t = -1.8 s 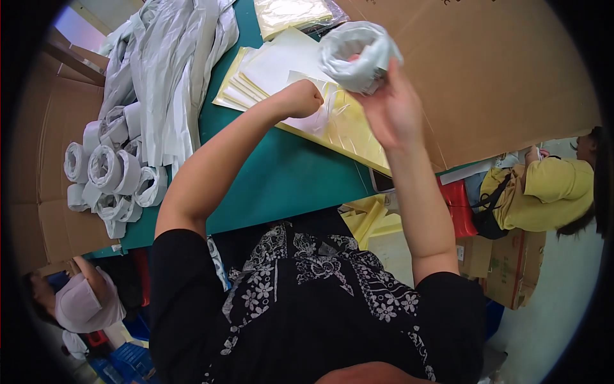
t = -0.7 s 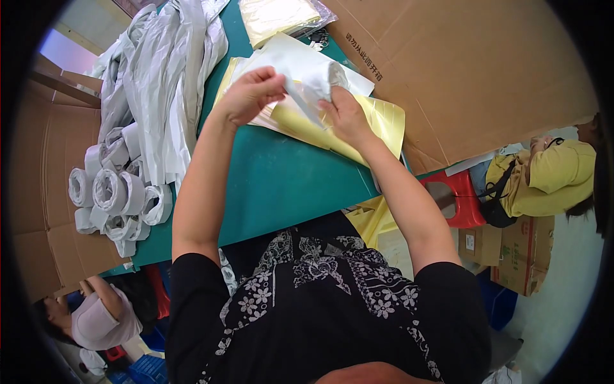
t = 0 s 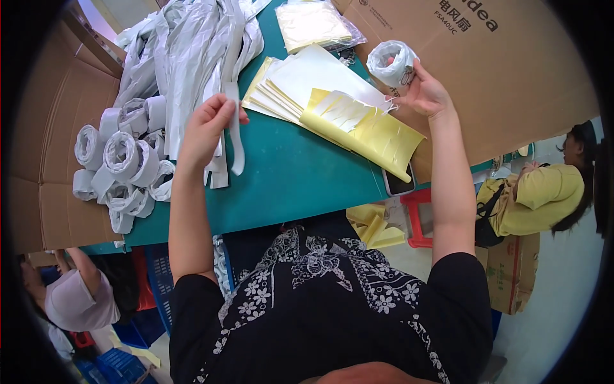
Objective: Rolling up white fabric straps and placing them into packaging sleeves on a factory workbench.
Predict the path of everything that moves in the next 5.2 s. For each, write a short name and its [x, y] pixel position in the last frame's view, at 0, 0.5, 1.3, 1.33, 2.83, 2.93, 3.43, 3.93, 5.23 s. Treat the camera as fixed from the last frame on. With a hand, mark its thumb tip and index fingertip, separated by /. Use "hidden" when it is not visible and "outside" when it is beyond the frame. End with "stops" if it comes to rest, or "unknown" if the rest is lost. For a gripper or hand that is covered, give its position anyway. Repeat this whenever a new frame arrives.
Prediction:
white paper-wrapped strap: [391, 63] [383, 52] [364, 79] [353, 87] [265, 151] [263, 155] [254, 156] [262, 145] [266, 192]
white sticker strip: [235, 132] [374, 141] [317, 113] [310, 123] [246, 177] [247, 176] [260, 153] [259, 148] [257, 193]
left hand: [232, 100]/[238, 108] [382, 134]/[380, 131] [316, 106]/[308, 117] [316, 111]/[308, 129] [256, 178]/[251, 179] [256, 177]/[250, 172] [248, 197]/[258, 166] [241, 176]/[235, 154] [250, 204]/[253, 189]
right hand: [415, 60]/[397, 57] [410, 37]/[385, 45] [383, 78]/[365, 72] [368, 90]/[353, 82] [274, 160]/[270, 150] [273, 168]/[271, 155] [266, 193]/[257, 177] [269, 181]/[262, 162] [263, 176]/[269, 192]

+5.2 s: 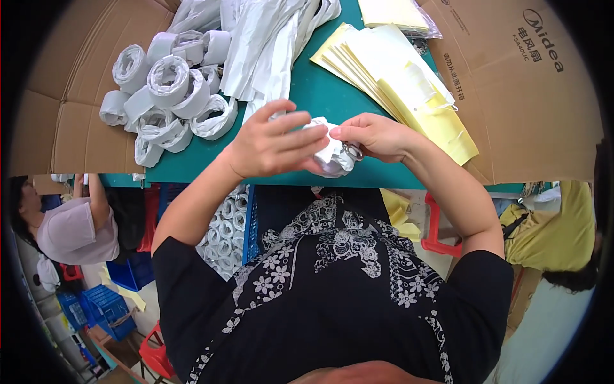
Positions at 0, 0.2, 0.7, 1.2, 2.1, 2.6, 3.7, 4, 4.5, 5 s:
white paper-wrapped strap: [329, 149] [328, 137] [312, 165] [120, 32] [151, 39] stops
white paper-wrapped strap: hidden hidden hidden hidden [328, 71] [337, 88] [325, 95] [327, 97] [330, 109] [326, 112]
white sticker strip: [324, 146] [323, 127] hidden hidden hidden hidden hidden hidden hidden hidden
left hand: [315, 155]/[326, 140] [315, 153]/[316, 138] [301, 153]/[306, 135] [108, 32]/[104, 32] [302, 83]/[301, 75] [312, 149]/[322, 156] [313, 190]/[311, 192] [313, 195]/[313, 191] [321, 182]/[331, 174] [312, 191]/[319, 187]
right hand: [333, 130]/[332, 150] [323, 132]/[328, 143] [317, 131]/[309, 149] [337, 98]/[329, 103] [319, 53]/[320, 55] [338, 70]/[333, 74] [322, 97]/[324, 99] [323, 102]/[323, 102] [327, 108]/[323, 110] [324, 116]/[318, 113]

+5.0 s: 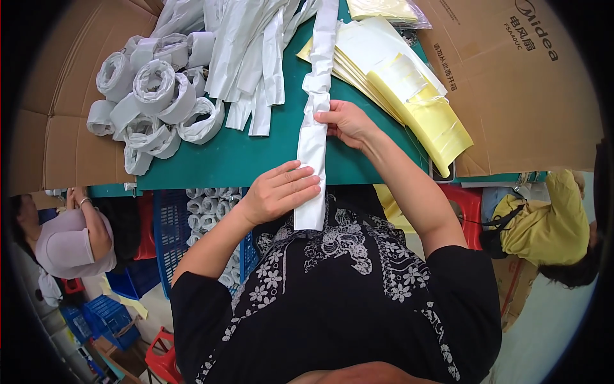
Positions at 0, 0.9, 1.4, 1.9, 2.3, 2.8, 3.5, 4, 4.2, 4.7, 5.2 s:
white paper-wrapped strap: [316, 110] [321, 130] [310, 147] [321, 143] [324, 143] [321, 127] [325, 144] [330, 142] [325, 144] [333, 135] [352, 115]
left hand: [305, 192]/[312, 188] [320, 145]/[323, 153] [309, 139]/[318, 145] [312, 166]/[315, 150] [315, 179]/[317, 174] [320, 165]/[320, 138] [323, 154]/[329, 161] [326, 177]/[323, 161] [324, 165]/[320, 157] [330, 136]/[340, 135] [335, 122]/[338, 114]
right hand: [314, 114]/[308, 111] [332, 131]/[334, 130] [319, 161]/[319, 150] [317, 144]/[309, 144] [336, 154]/[313, 123] [323, 140]/[311, 145] [329, 133]/[322, 123] [336, 125]/[321, 108] [325, 142]/[320, 110] [347, 121]/[327, 115] [347, 145]/[354, 120]

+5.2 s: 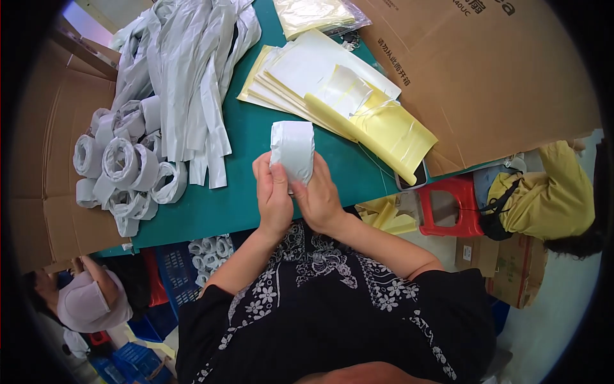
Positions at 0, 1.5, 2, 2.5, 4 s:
white paper-wrapped strap: [292, 152] [368, 57] [365, 62] [346, 70] [255, 143]
yellow sticker backing sheet: [372, 120] [375, 129] [376, 127] [374, 137] [340, 132]
white sticker strip: hidden [347, 92] [333, 97] [210, 109] [253, 170]
left hand: [274, 164]/[280, 152] [347, 114]/[342, 97] [329, 106]/[321, 103] [163, 103]/[166, 92] [257, 172]/[247, 171]
right hand: [292, 183]/[295, 156] [379, 61]/[367, 58] [373, 71]/[360, 68] [350, 84]/[352, 68] [271, 161]/[272, 150]

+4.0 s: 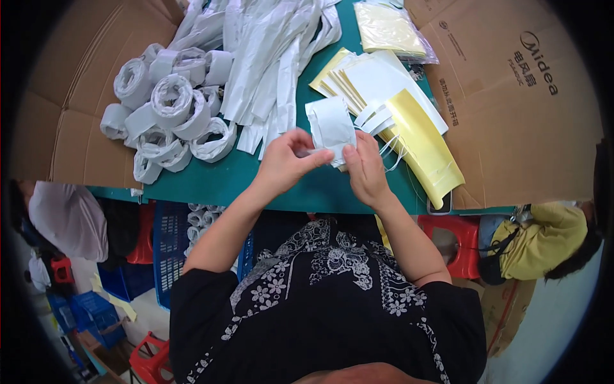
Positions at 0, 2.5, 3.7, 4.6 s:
white paper-wrapped strap: [332, 130] [315, 189] [224, 94] [147, 51]
yellow sticker backing sheet: [420, 144] [420, 144] [413, 147] [428, 158]
white sticker strip: [321, 154] [319, 195] hidden hidden
left hand: [329, 156]/[312, 153] [316, 204]/[326, 180] [206, 84]/[201, 75] [409, 139]/[426, 137]
right hand: [344, 150]/[343, 142] [330, 190]/[325, 164] [353, 121]/[347, 113] [438, 102]/[442, 102]

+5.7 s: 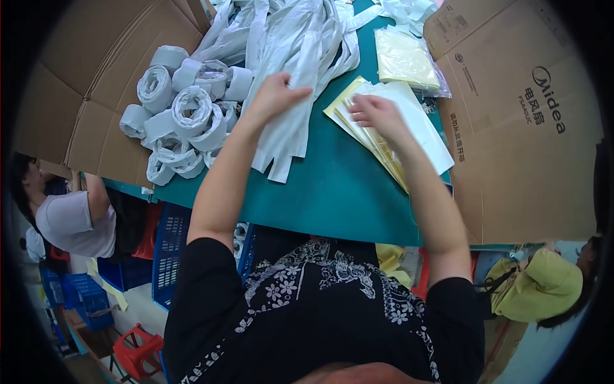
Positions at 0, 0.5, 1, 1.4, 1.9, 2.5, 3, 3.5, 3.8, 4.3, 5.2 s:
white paper-wrapped strap: [305, 86] [320, 132] [323, 134] [321, 133] [322, 130] [323, 137] [315, 141] [304, 172] [317, 168] [327, 192] [321, 188]
left hand: [305, 94]/[296, 89] [301, 216]/[297, 206] [316, 233]/[308, 210] [325, 228]/[309, 199] [321, 239]/[305, 209] [288, 198]/[297, 187] [311, 196]/[307, 199] [304, 165]/[310, 170] [301, 167]/[306, 173] [315, 214]/[319, 206] [318, 213]/[320, 198]
right hand: [363, 90]/[356, 98] [321, 103]/[315, 104] [323, 107]/[317, 108] [321, 106]/[316, 106] [322, 105]/[316, 107] [316, 132]/[314, 129] [321, 140]/[317, 140] [315, 179]/[319, 180] [319, 170]/[322, 181] [328, 177]/[311, 164] [323, 186]/[313, 180]

